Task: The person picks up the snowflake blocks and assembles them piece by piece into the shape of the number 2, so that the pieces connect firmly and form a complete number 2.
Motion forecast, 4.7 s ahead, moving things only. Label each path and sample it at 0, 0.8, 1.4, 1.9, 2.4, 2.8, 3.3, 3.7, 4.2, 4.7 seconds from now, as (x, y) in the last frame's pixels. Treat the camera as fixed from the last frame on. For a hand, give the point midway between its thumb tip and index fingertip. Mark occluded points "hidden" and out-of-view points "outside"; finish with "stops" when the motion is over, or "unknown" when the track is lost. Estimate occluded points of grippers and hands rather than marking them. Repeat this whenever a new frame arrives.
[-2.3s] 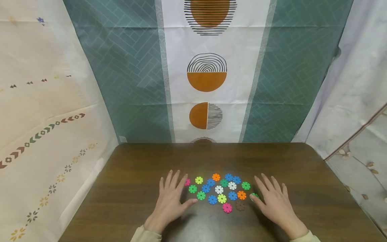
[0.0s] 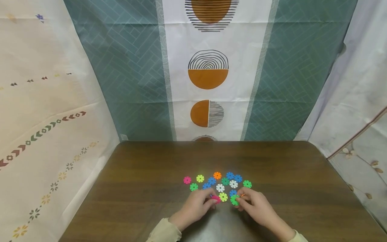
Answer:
pink snowflake block: (216, 200) (211, 201) (211, 202) (208, 201) (201, 198) stops
green snowflake block: (235, 200) (220, 203) (217, 203) (215, 202) (210, 197) (206, 195) (206, 195) (205, 194) (205, 194) (208, 195)
left hand: (216, 202) (210, 205) (209, 204) (218, 204) (209, 199) (207, 197) (206, 197) (205, 196) (206, 195) (209, 197)
right hand: (234, 200) (218, 202) (215, 202) (214, 199) (214, 197) (210, 198) (211, 199) (212, 200) (213, 197) (216, 197)

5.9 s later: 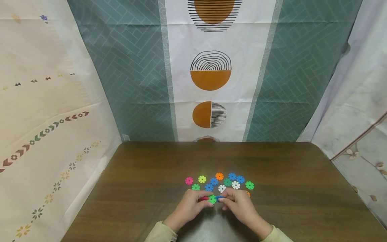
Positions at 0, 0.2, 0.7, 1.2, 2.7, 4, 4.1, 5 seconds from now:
pink snowflake block: (204, 198) (204, 199) (204, 199) (201, 198) (199, 198) (204, 206) stops
green snowflake block: (212, 199) (213, 200) (212, 199) (209, 199) (206, 194) hidden hidden hidden
blue snowflake block: (220, 198) (220, 198) (219, 197) (215, 197) (212, 191) stops
left hand: (212, 201) (213, 202) (213, 200) (210, 199) (208, 196) stops

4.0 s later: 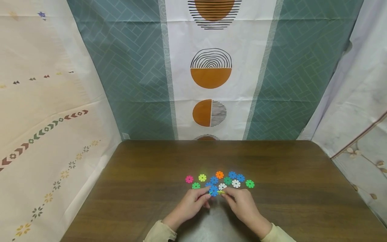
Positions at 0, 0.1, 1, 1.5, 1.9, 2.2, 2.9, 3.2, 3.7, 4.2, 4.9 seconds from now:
pink snowflake block: (204, 205) (204, 205) (205, 205) (200, 198) (199, 197) (198, 196) (196, 195) (196, 196) stops
green snowflake block: hidden hidden hidden (206, 196) (206, 196) (206, 195) (199, 191) (200, 193) (201, 194) (201, 195) hidden
blue snowflake block: (213, 191) (213, 191) (213, 192) (213, 192) (212, 193) (211, 192) (205, 188) (205, 189) (206, 190) stops
yellow snowflake block: (221, 192) (221, 192) (220, 193) (219, 193) (218, 194) (217, 193) (213, 189) (213, 190) stops

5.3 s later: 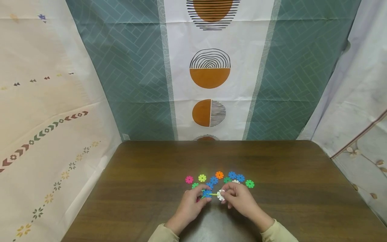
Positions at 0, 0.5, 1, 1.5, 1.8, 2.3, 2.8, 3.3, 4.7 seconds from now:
pink snowflake block: hidden hidden hidden hidden hidden hidden hidden (197, 213) (203, 222)
blue snowflake block: (207, 194) (207, 194) (204, 196) (199, 195) (199, 195) (199, 196) (199, 195) (199, 194) (207, 208)
yellow snowflake block: (213, 194) (214, 194) (211, 196) (206, 194) (205, 194) (206, 195) (206, 194) (206, 192) hidden
white snowflake block: (221, 195) (220, 195) (217, 196) (213, 193) (212, 193) (213, 194) (213, 193) (212, 190) (213, 194)
brown snowflake block: hidden hidden hidden (243, 206) (243, 202) (236, 196) (227, 195) (223, 193) (220, 194)
right hand: (219, 195) (218, 194) (219, 192) (239, 202) (241, 205) (233, 197) (226, 197) (221, 195) (220, 196)

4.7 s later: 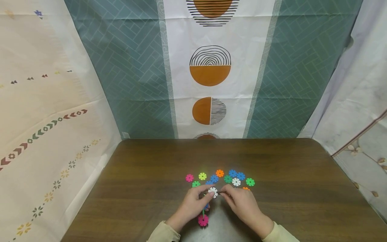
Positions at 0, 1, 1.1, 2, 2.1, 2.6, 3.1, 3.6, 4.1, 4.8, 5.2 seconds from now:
pink snowflake block: (203, 220) (199, 224) (200, 225) (202, 226) (202, 225) (203, 222) (201, 221) (200, 220) (199, 220) (197, 221) (196, 222)
green snowflake block: (204, 212) (199, 218) (200, 218) (201, 218) (201, 217) (202, 215) (200, 213) (200, 213) (199, 214) (197, 215) (197, 216)
blue snowflake block: (207, 207) hidden hidden hidden hidden (202, 200) (199, 199) (199, 199) (199, 200) (199, 199) hidden
left hand: (213, 190) (215, 194) (216, 195) (214, 197) (214, 197) (214, 196) (210, 193) stops
right hand: (220, 195) (216, 199) (215, 199) (217, 198) (218, 198) (220, 196) (229, 192) (237, 196) (239, 196) (242, 197) (246, 196)

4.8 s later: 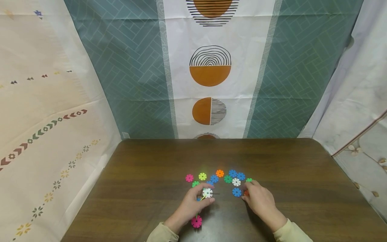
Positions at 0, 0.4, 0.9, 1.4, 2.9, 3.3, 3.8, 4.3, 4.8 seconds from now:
pink snowflake block: (197, 221) (195, 223) (197, 222) (198, 224) (201, 228) (202, 229) (201, 228) (202, 230) (206, 229)
green snowflake block: (197, 216) (197, 216) (197, 216) (198, 218) (200, 219) (199, 220) (199, 220) (199, 222) (202, 222)
blue snowflake block: (199, 199) hidden hidden hidden (201, 213) stops
white snowflake block: (207, 193) (206, 193) (206, 192) (207, 193) (206, 195) (202, 194) stops
orange snowflake block: (247, 193) (248, 194) (244, 194) (228, 195) (220, 196) (217, 193) (215, 192) stops
right hand: (242, 197) (246, 197) (240, 194) (225, 193) (217, 193) (226, 189) (234, 195) (235, 194) (228, 194)

